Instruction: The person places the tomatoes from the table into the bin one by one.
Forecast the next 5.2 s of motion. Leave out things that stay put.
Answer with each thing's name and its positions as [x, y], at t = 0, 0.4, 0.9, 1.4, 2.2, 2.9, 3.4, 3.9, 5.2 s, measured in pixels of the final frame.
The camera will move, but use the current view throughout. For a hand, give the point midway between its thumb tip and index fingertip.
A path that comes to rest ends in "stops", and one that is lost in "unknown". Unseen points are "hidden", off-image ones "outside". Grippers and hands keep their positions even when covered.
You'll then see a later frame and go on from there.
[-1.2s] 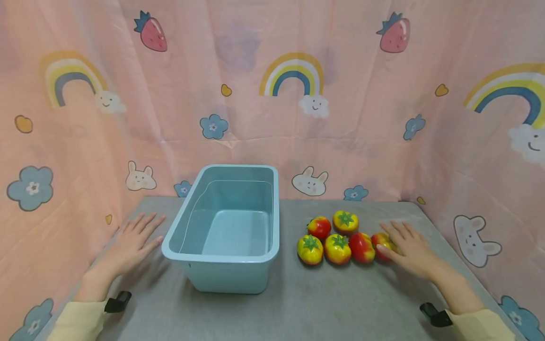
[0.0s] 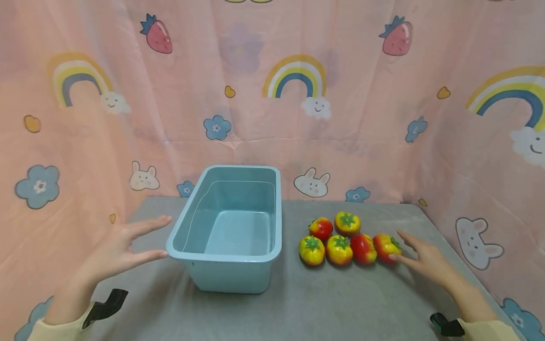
red and yellow tomato: [387, 248] [387, 248] [387, 247] [385, 247] [386, 247] [389, 246] [392, 244] [390, 241] [365, 229]
right hand: [398, 243] [394, 246] [389, 245] [388, 245] [389, 244] [393, 243] [396, 242] [394, 238] [371, 227]

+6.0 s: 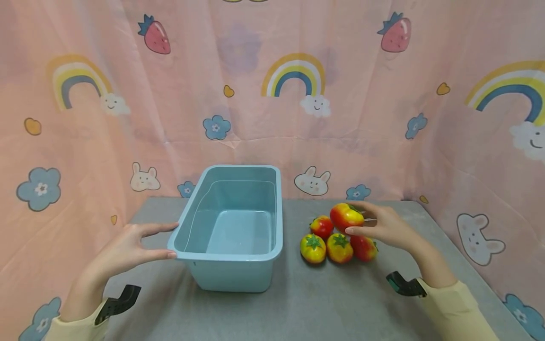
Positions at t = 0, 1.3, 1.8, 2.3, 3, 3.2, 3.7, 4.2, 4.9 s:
red and yellow tomato: [347, 217] [314, 200] [300, 194] [289, 186] [266, 180] [261, 179] [246, 181] [238, 189] [236, 250]
right hand: [352, 215] [321, 200] [307, 194] [295, 186] [273, 180] [268, 180] [254, 180] [246, 180] [263, 182]

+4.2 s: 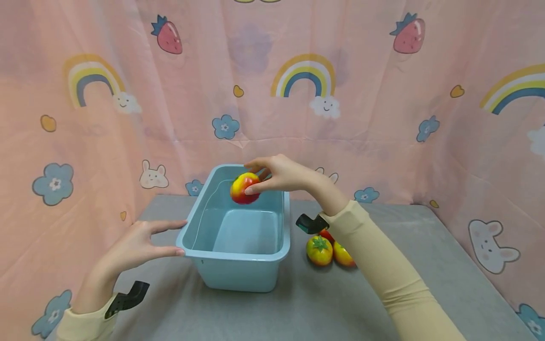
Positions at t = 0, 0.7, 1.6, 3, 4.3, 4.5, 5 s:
red and yellow tomato: [246, 189] [243, 250] stops
right hand: [254, 180] [272, 183] [310, 187] [347, 198] [366, 214] [369, 216] [380, 222]

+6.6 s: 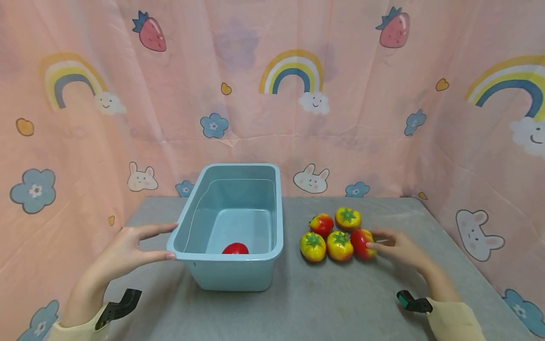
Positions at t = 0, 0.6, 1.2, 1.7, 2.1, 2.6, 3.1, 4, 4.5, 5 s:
red and yellow tomato: [363, 244] [362, 246] [362, 246] [362, 245] [363, 245] [367, 241] [368, 239] [367, 232] [361, 224] [352, 217]
right hand: [375, 238] [373, 242] [372, 242] [372, 242] [373, 241] [377, 237] [379, 236] [376, 227] [370, 221] [362, 214]

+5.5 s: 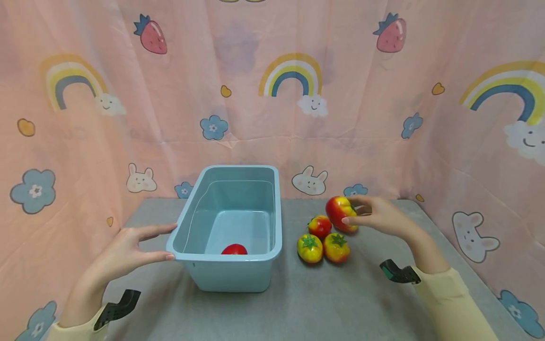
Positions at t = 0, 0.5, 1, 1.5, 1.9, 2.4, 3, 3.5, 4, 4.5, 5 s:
red and yellow tomato: [341, 212] [330, 207] [319, 202] [308, 196] [297, 193] [286, 187] [269, 182] [257, 182] [245, 183] [240, 183] [219, 246]
right hand: [350, 209] [339, 203] [328, 200] [317, 196] [306, 192] [295, 186] [279, 181] [267, 180] [256, 180] [250, 180] [247, 181]

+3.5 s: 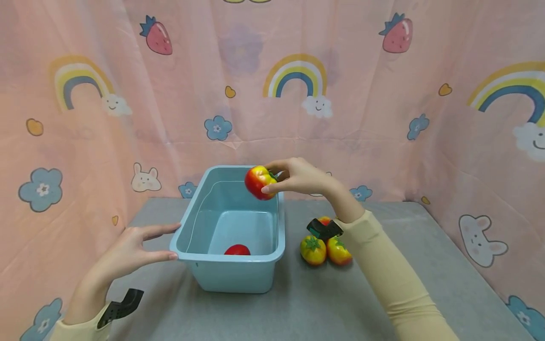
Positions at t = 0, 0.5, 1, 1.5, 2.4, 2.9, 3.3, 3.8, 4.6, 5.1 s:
red and yellow tomato: [261, 183] [249, 184] [243, 184] [222, 247] stops
right hand: [270, 181] [259, 181] [254, 181] [250, 182] [276, 187] [289, 191] [299, 195] [312, 202] [328, 211] [341, 218]

